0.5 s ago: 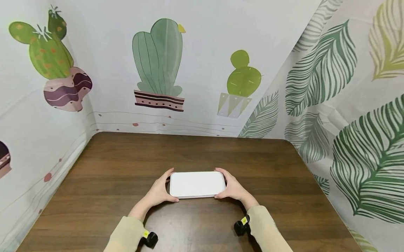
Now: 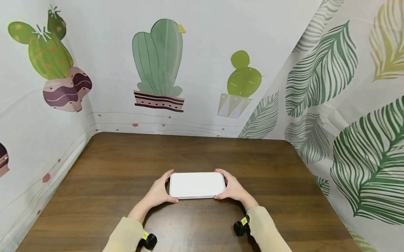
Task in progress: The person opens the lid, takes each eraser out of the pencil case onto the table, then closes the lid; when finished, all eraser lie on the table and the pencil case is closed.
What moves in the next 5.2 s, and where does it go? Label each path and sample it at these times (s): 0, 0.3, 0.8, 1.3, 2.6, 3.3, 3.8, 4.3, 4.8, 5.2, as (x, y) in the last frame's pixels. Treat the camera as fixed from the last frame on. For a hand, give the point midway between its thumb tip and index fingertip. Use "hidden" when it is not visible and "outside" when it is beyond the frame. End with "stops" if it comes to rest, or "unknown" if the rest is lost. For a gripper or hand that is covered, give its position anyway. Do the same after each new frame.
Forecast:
right hand: (215, 184) (215, 184) (216, 183) (216, 184) (212, 184) (213, 182) (213, 182) (213, 181) (222, 181) (226, 182)

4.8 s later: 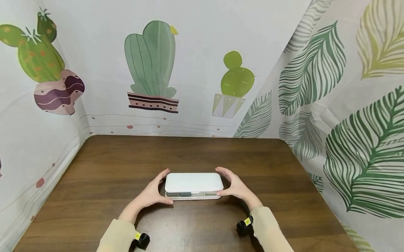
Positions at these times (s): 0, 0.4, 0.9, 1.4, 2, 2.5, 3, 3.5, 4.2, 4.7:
white pencil case (hinged lid): (194, 182) (194, 182) (194, 180) (195, 174) (194, 167) stops
left hand: (171, 186) (167, 182) (169, 180) (170, 173) (169, 168) (169, 168) (169, 168) (169, 169) (163, 174) (173, 179)
right hand: (218, 181) (222, 182) (220, 180) (221, 175) (219, 171) (218, 169) (217, 168) (218, 169) (220, 182) (218, 186)

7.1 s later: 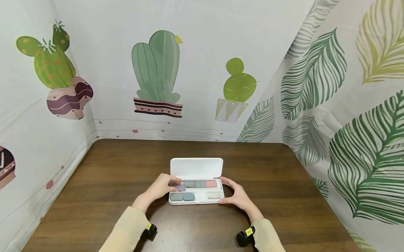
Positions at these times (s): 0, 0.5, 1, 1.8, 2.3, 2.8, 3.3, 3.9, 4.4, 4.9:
purple eraser: (179, 187) (177, 184) (164, 183) (159, 183) stops
left hand: (181, 187) (178, 184) (165, 181) (160, 181) (162, 180) (178, 181) (189, 184) (192, 187) stops

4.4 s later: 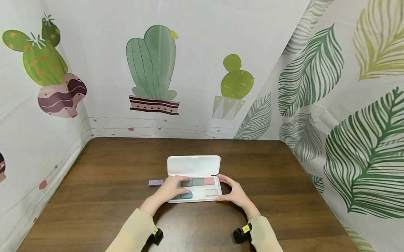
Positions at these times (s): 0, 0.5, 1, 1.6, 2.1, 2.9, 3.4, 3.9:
gray eraser: (187, 183) (187, 185) (187, 185) (187, 185) (187, 185) (187, 185) (183, 185) (162, 182)
left hand: (190, 186) (190, 186) (191, 185) (191, 185) (191, 184) (190, 184) (185, 182) (163, 177)

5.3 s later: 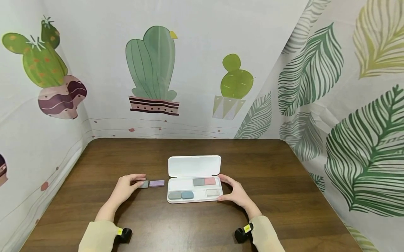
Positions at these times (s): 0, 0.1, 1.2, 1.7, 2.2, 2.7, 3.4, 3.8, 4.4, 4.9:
left hand: (144, 179) (145, 179) (170, 177) (189, 180) (198, 183) (201, 184) stops

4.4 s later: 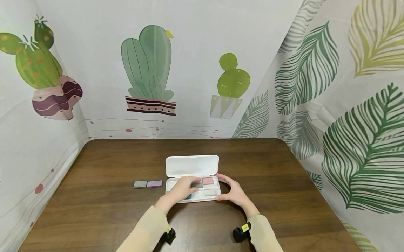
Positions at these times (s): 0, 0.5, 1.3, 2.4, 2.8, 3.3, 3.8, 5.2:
gray eraser: (197, 184) (197, 184) (198, 185) (193, 182) (172, 180) (142, 177) (127, 182) (130, 185)
left hand: (201, 185) (200, 186) (200, 184) (195, 180) (174, 176) (143, 172) (128, 177) (135, 174)

